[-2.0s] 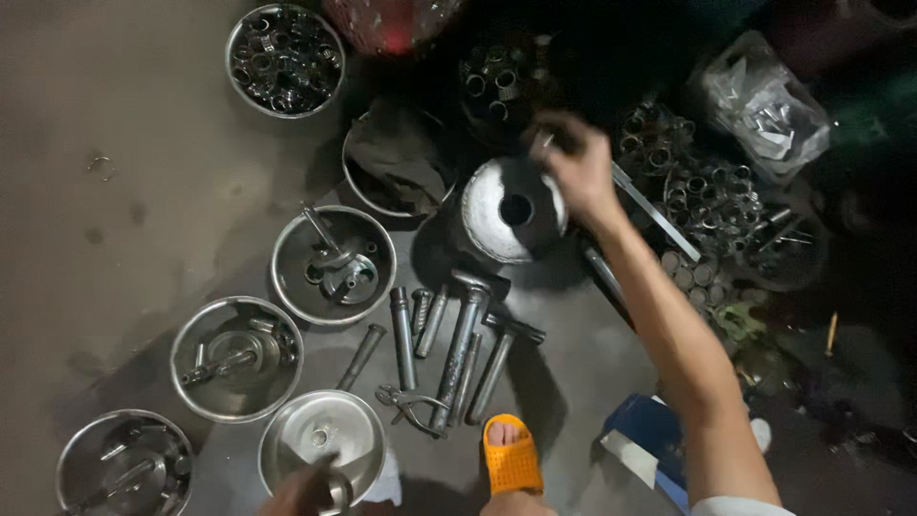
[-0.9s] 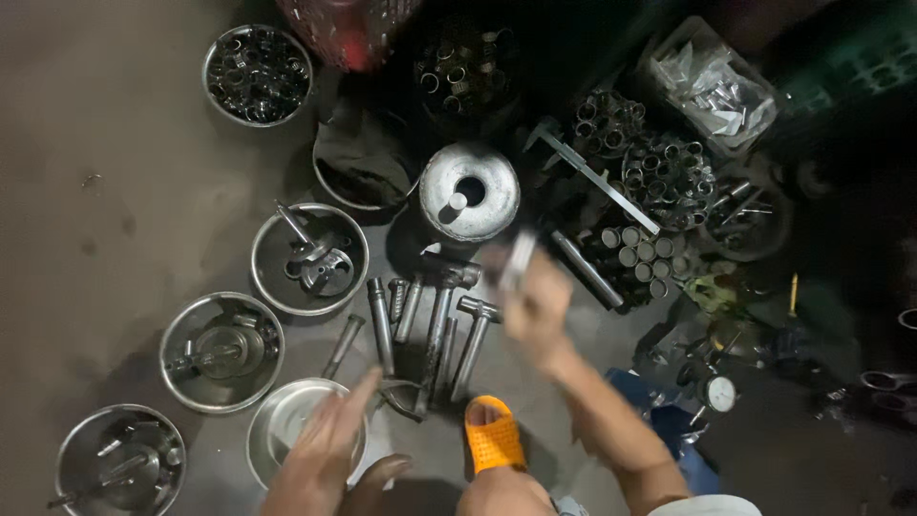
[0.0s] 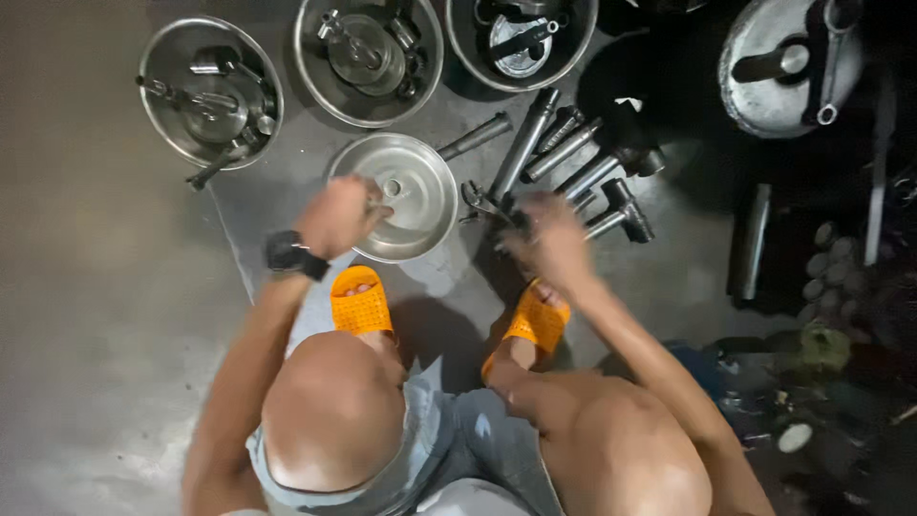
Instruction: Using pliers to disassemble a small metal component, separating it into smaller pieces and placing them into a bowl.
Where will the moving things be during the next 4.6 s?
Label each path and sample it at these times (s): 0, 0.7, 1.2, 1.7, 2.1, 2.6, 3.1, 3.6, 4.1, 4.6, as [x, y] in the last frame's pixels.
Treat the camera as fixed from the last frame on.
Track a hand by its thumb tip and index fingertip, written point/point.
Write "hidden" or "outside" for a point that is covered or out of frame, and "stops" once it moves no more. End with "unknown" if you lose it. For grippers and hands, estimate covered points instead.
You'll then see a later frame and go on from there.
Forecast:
metal pliers: [490, 209] [499, 188] [412, 194] stops
small needle roller bearing cage: [394, 188] [368, 181] [373, 179] [381, 183] [401, 191] [405, 192] [396, 192] stops
left hand: [390, 215]/[380, 203] [376, 201]/[369, 187] [381, 200]/[371, 167] [390, 204]/[380, 171] [406, 196]/[415, 188] [407, 194]/[418, 190] [394, 199]/[407, 186] [400, 197]/[405, 188] [400, 194]/[405, 189] [401, 202]/[405, 193]
right hand: [523, 242]/[539, 199] [480, 213]/[483, 211] [415, 211]/[421, 210] [427, 215]/[434, 215] [432, 223]/[446, 221] [435, 228]/[450, 230] [417, 222]/[422, 212] [427, 217]/[434, 218] [428, 221]/[439, 229] [431, 219]/[439, 225]

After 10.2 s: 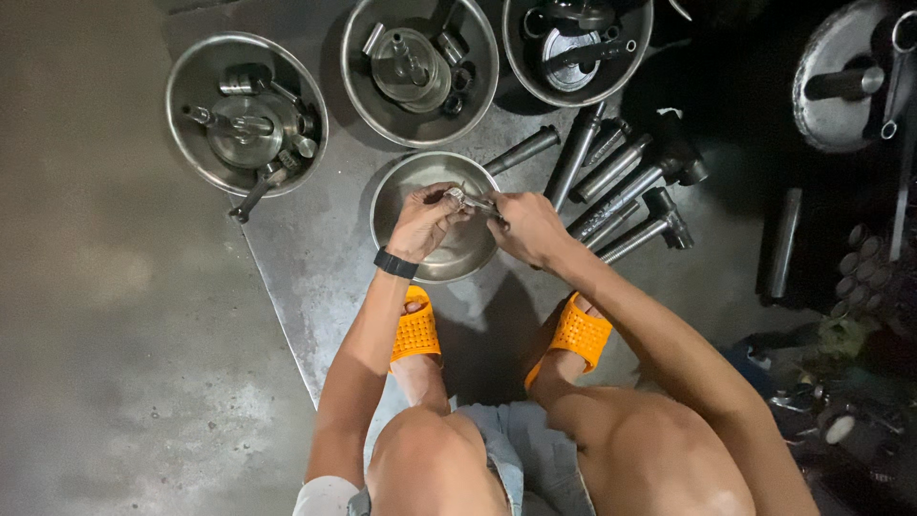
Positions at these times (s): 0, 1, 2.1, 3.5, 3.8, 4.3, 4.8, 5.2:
right hand: [494, 226]/[498, 224] [491, 225]/[503, 232] [497, 231]/[503, 228] [500, 230]/[508, 236] [489, 233]/[510, 244] [496, 239]/[505, 246] [493, 232]/[503, 235] [489, 233]/[492, 234]

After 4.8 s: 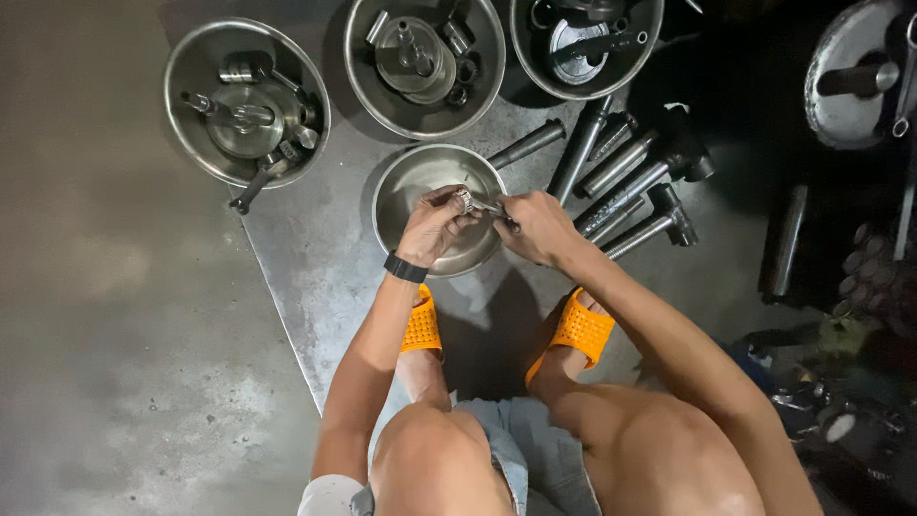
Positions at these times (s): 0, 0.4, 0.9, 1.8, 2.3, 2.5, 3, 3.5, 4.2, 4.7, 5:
metal pliers: [491, 209] [488, 210] [491, 213] [488, 206] [492, 215] [491, 214] [520, 199] [518, 221] [519, 227] [530, 232] [559, 260]
small needle roller bearing cage: [464, 201] [461, 201] [463, 203] [461, 196] [462, 205] [466, 203] [473, 191] [461, 191] [463, 212] [432, 215] [419, 218]
left hand: [468, 203]/[469, 196] [468, 208]/[467, 199] [468, 211]/[470, 201] [470, 206]/[467, 195] [466, 218]/[467, 199] [470, 209]/[472, 200] [475, 197]/[478, 185] [460, 210]/[461, 204] [463, 235]/[445, 190] [457, 215]/[430, 194] [477, 102]/[465, 103]
right hand: [498, 226]/[507, 229] [493, 226]/[496, 228] [493, 233]/[512, 236] [503, 226]/[506, 224] [492, 234]/[509, 237] [496, 236]/[512, 240] [520, 225]/[522, 215] [496, 236]/[504, 255] [493, 238]/[500, 261] [514, 237]/[527, 259] [531, 271]/[543, 288]

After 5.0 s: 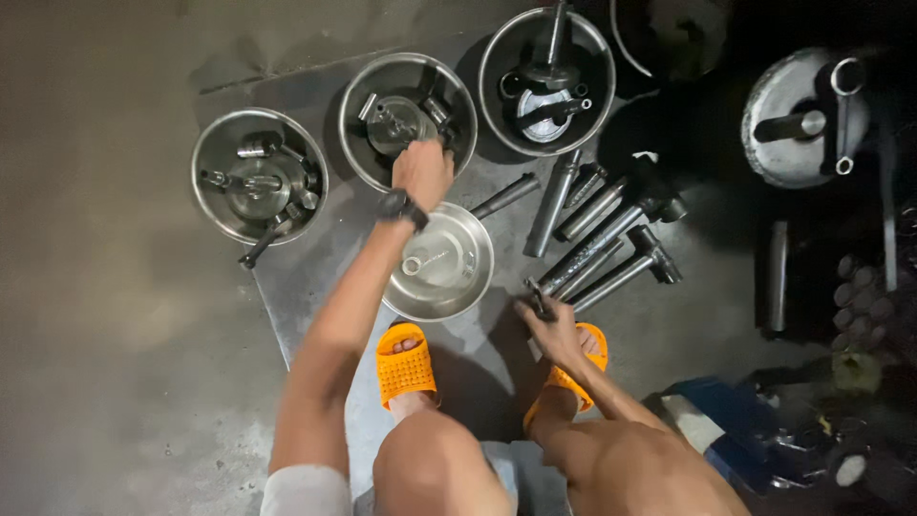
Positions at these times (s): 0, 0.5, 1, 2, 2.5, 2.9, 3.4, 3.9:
metal pliers: [540, 301] [513, 155] [444, 139] [448, 153] [448, 148] [446, 146] [449, 151] [454, 153]
small needle roller bearing cage: [439, 155] [444, 149] [407, 134] [417, 143] stops
left hand: [455, 162]/[445, 164] [444, 165]/[439, 157] [412, 157]/[394, 128] [423, 154]/[421, 145] [422, 145]/[421, 140] [422, 143]/[421, 136] [426, 150]/[423, 141] [428, 149]/[425, 143]
right hand: [514, 312]/[527, 328] [520, 176]/[533, 177] [445, 160]/[461, 166] [468, 184]/[471, 182] [469, 180]/[473, 172] [469, 175]/[475, 173] [465, 184]/[475, 188] [468, 184]/[478, 185]

